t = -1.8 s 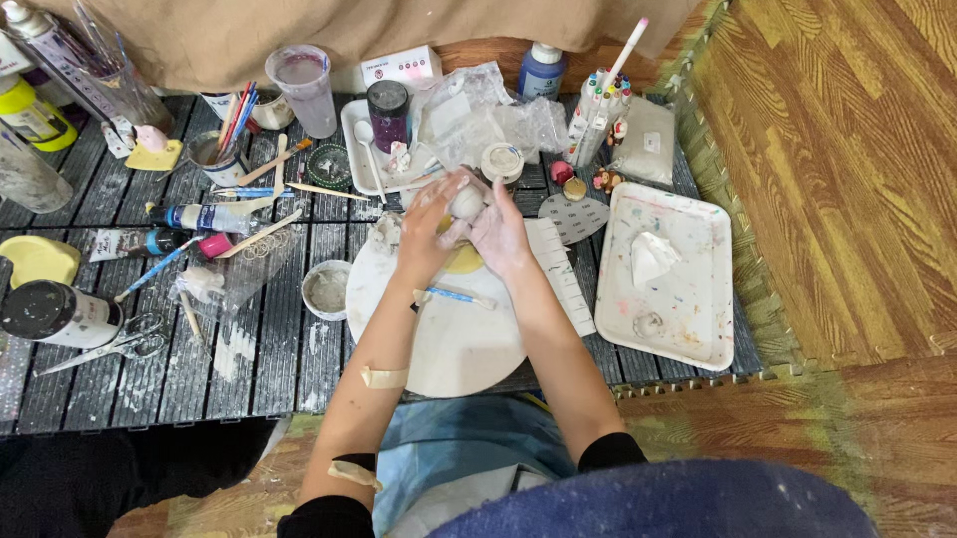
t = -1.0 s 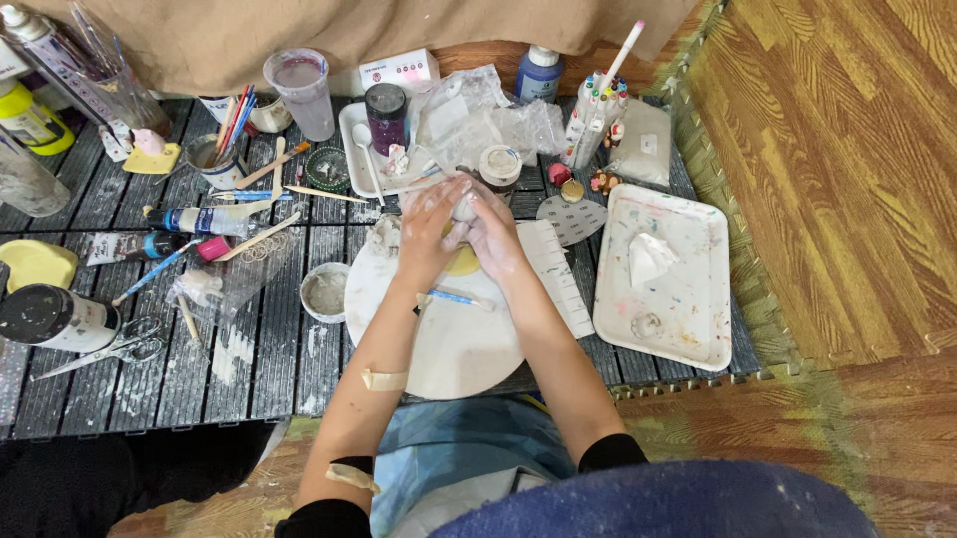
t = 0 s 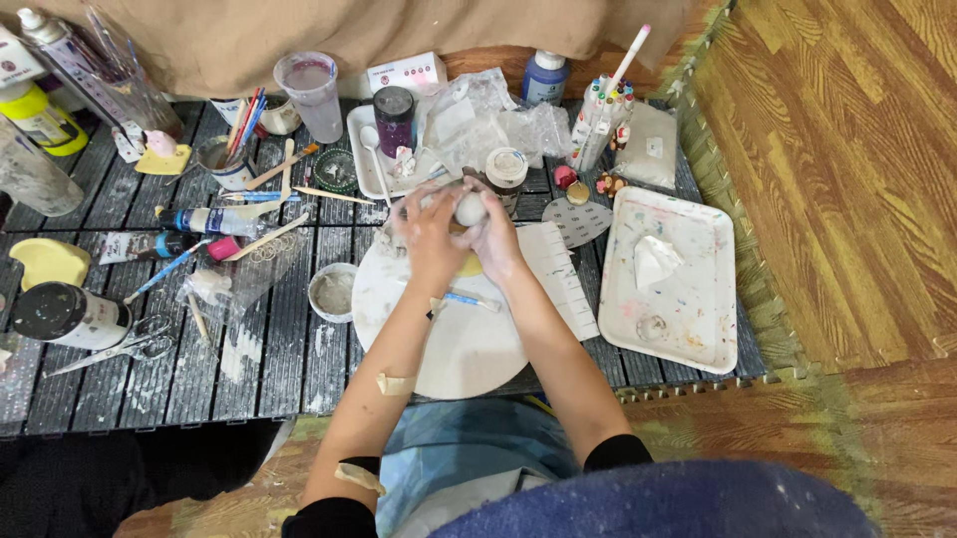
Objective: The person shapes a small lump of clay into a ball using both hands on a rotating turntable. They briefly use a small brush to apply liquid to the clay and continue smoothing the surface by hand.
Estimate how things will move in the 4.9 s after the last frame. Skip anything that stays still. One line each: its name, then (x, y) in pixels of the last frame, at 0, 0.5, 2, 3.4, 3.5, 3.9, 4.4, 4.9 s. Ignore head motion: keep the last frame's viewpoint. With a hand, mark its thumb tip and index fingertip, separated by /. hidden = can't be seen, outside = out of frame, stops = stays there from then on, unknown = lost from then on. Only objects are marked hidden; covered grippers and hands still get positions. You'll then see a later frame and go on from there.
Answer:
right hand: (487, 192)/(466, 178) (492, 186)/(462, 180) (493, 192)/(452, 193) (492, 191)/(470, 178) (488, 193)/(471, 177) (510, 188)/(482, 181) (500, 190)/(486, 179) (489, 190)/(473, 189)

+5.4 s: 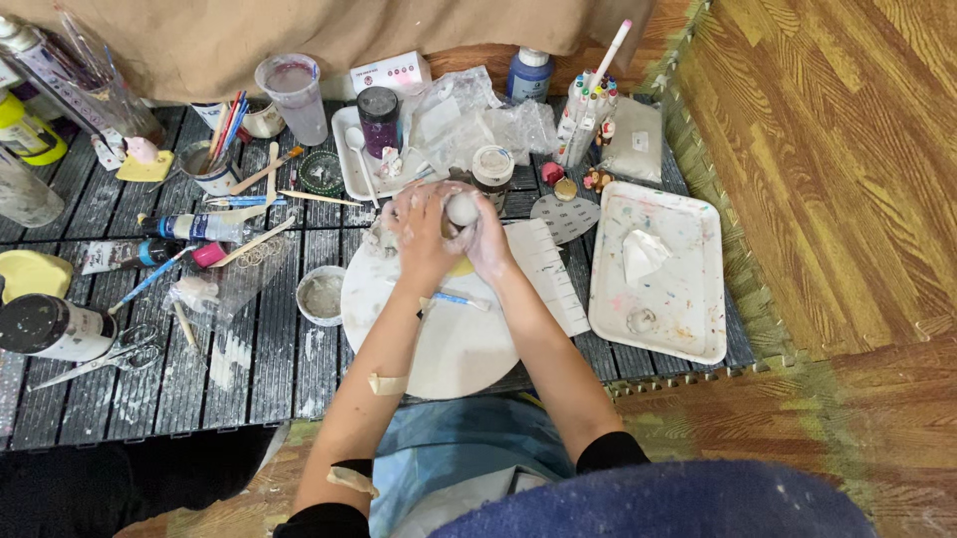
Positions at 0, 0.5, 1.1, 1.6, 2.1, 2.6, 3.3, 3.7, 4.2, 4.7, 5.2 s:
right hand: (479, 190)/(454, 185) (485, 179)/(452, 184) (493, 184)/(452, 184) (465, 204)/(444, 190) (461, 211)/(451, 180) (477, 193)/(457, 179) (464, 200)/(460, 174) (461, 203)/(449, 184) (478, 187)/(455, 175) (492, 187)/(449, 187) (464, 209)/(448, 197)

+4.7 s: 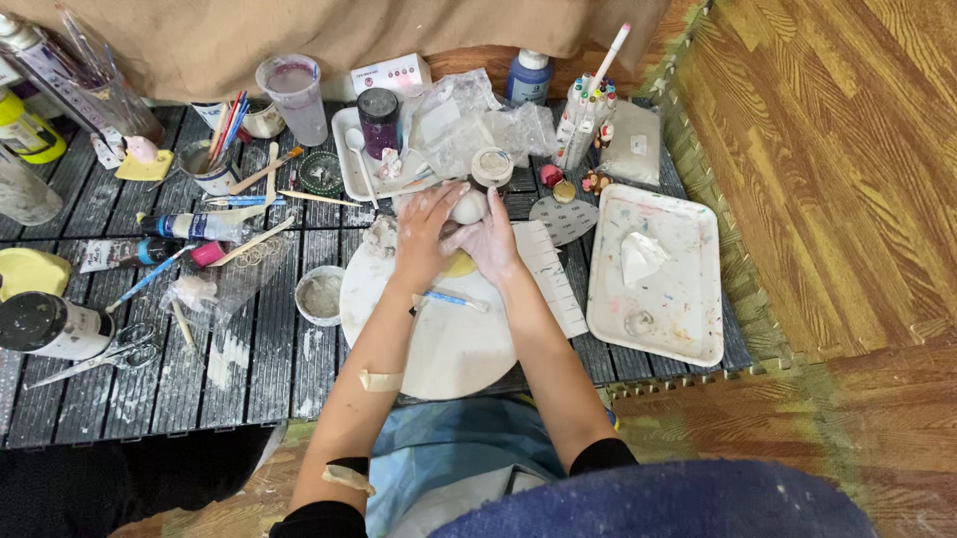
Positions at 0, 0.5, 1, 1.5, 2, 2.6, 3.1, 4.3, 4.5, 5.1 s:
gray clay ball: (468, 208) (468, 210) (461, 210) (458, 209) (456, 207) (461, 208) (466, 208) (459, 199) (451, 199) (458, 193)
left hand: (472, 234)/(464, 187) (466, 234)/(460, 190) (471, 228)/(460, 189) (473, 227)/(457, 187) (469, 227)/(451, 184) (464, 228)/(458, 189) (466, 231)/(463, 189) (457, 213)/(447, 183) (439, 202)/(438, 180) (464, 223)/(446, 171)
right hand: (494, 191)/(451, 191) (466, 213)/(449, 201) (479, 201)/(448, 199) (483, 199)/(445, 203) (487, 196)/(439, 209) (480, 198)/(458, 187) (495, 193)/(464, 186) (481, 196)/(473, 184) (450, 215)/(466, 183) (471, 200)/(476, 172)

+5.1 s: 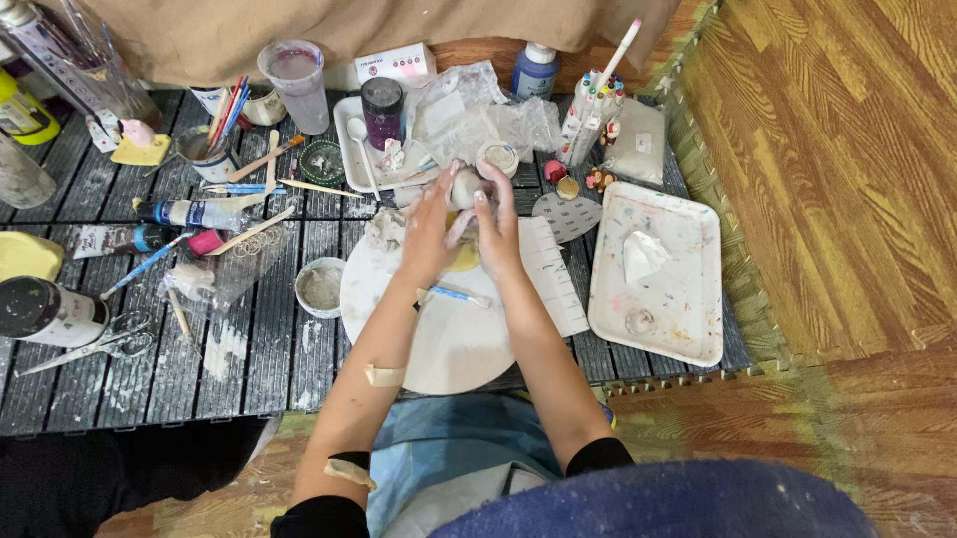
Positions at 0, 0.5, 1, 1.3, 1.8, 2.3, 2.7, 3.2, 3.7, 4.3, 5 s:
gray clay ball: (465, 188) (466, 194) (466, 192) (462, 196) (461, 194) (459, 194) (461, 195) (471, 205) (473, 208) (477, 214) (482, 216)
left hand: (470, 219)/(454, 167) (467, 220)/(457, 170) (458, 222)/(459, 175) (459, 221)/(458, 175) (463, 219)/(459, 175) (465, 217)/(457, 172) (465, 217)/(454, 173) (477, 231)/(467, 185) (482, 231)/(474, 189) (481, 240)/(471, 181) (493, 241)/(471, 187)
right hand: (478, 196)/(483, 168) (474, 200)/(479, 178) (461, 211)/(483, 176) (461, 211)/(473, 181) (467, 211)/(479, 178) (466, 209)/(473, 182) (465, 207)/(475, 180) (486, 195)/(470, 179) (491, 199)/(486, 168) (490, 202)/(484, 171) (496, 207)/(486, 172)

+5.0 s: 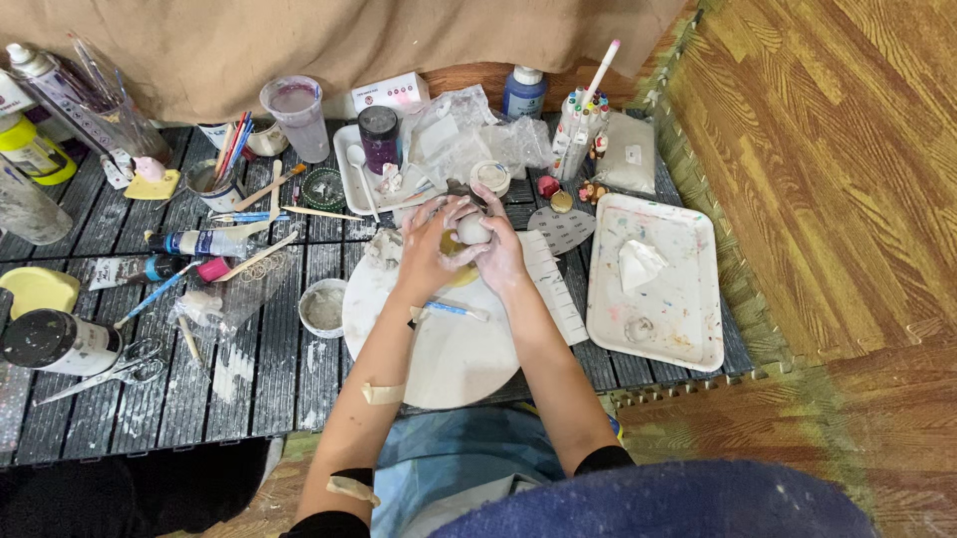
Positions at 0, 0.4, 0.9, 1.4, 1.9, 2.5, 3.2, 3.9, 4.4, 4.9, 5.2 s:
gray clay ball: (474, 229) (472, 225) (462, 223) stops
left hand: (486, 253)/(462, 202) (481, 248)/(465, 206) (472, 247)/(456, 203) (467, 250)/(462, 205) (474, 241)/(457, 202) (467, 239)/(457, 196) (468, 236)/(454, 196) (472, 241)/(453, 193) (468, 238)/(454, 190) stops
right hand: (487, 220)/(477, 187) (502, 202)/(475, 187) (483, 203)/(451, 200) (488, 203)/(452, 200) (482, 203)/(449, 185) (476, 210)/(451, 198) (478, 215)/(453, 187) (483, 204)/(447, 201) (469, 217)/(452, 192) (478, 211)/(471, 198) (478, 206)/(454, 198)

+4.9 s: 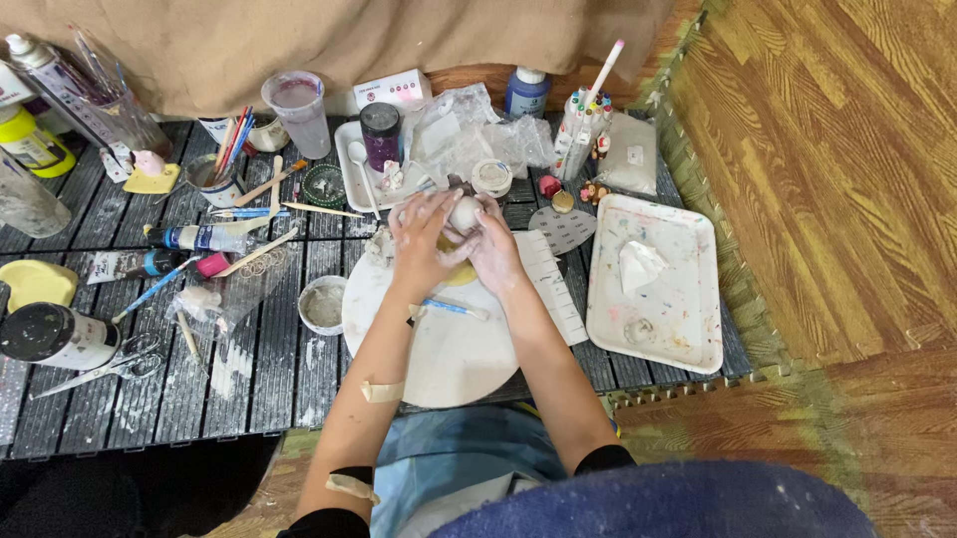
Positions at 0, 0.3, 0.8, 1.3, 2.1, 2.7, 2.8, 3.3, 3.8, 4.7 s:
left hand: (474, 239)/(456, 198) (467, 238)/(461, 198) (469, 242)/(455, 191) (466, 239)/(444, 178) (462, 246)/(442, 184) (471, 242)/(449, 187) (471, 244)/(453, 189) (466, 244)/(451, 187) (464, 232)/(445, 200) (464, 240)/(456, 203)
right hand: (481, 211)/(474, 197) (482, 206)/(457, 198) (459, 227)/(472, 182) (456, 223)/(464, 195) (450, 227)/(460, 204) (460, 224)/(469, 204) (463, 221)/(471, 205) (460, 222)/(470, 205) (471, 209)/(455, 195) (478, 207)/(459, 197)

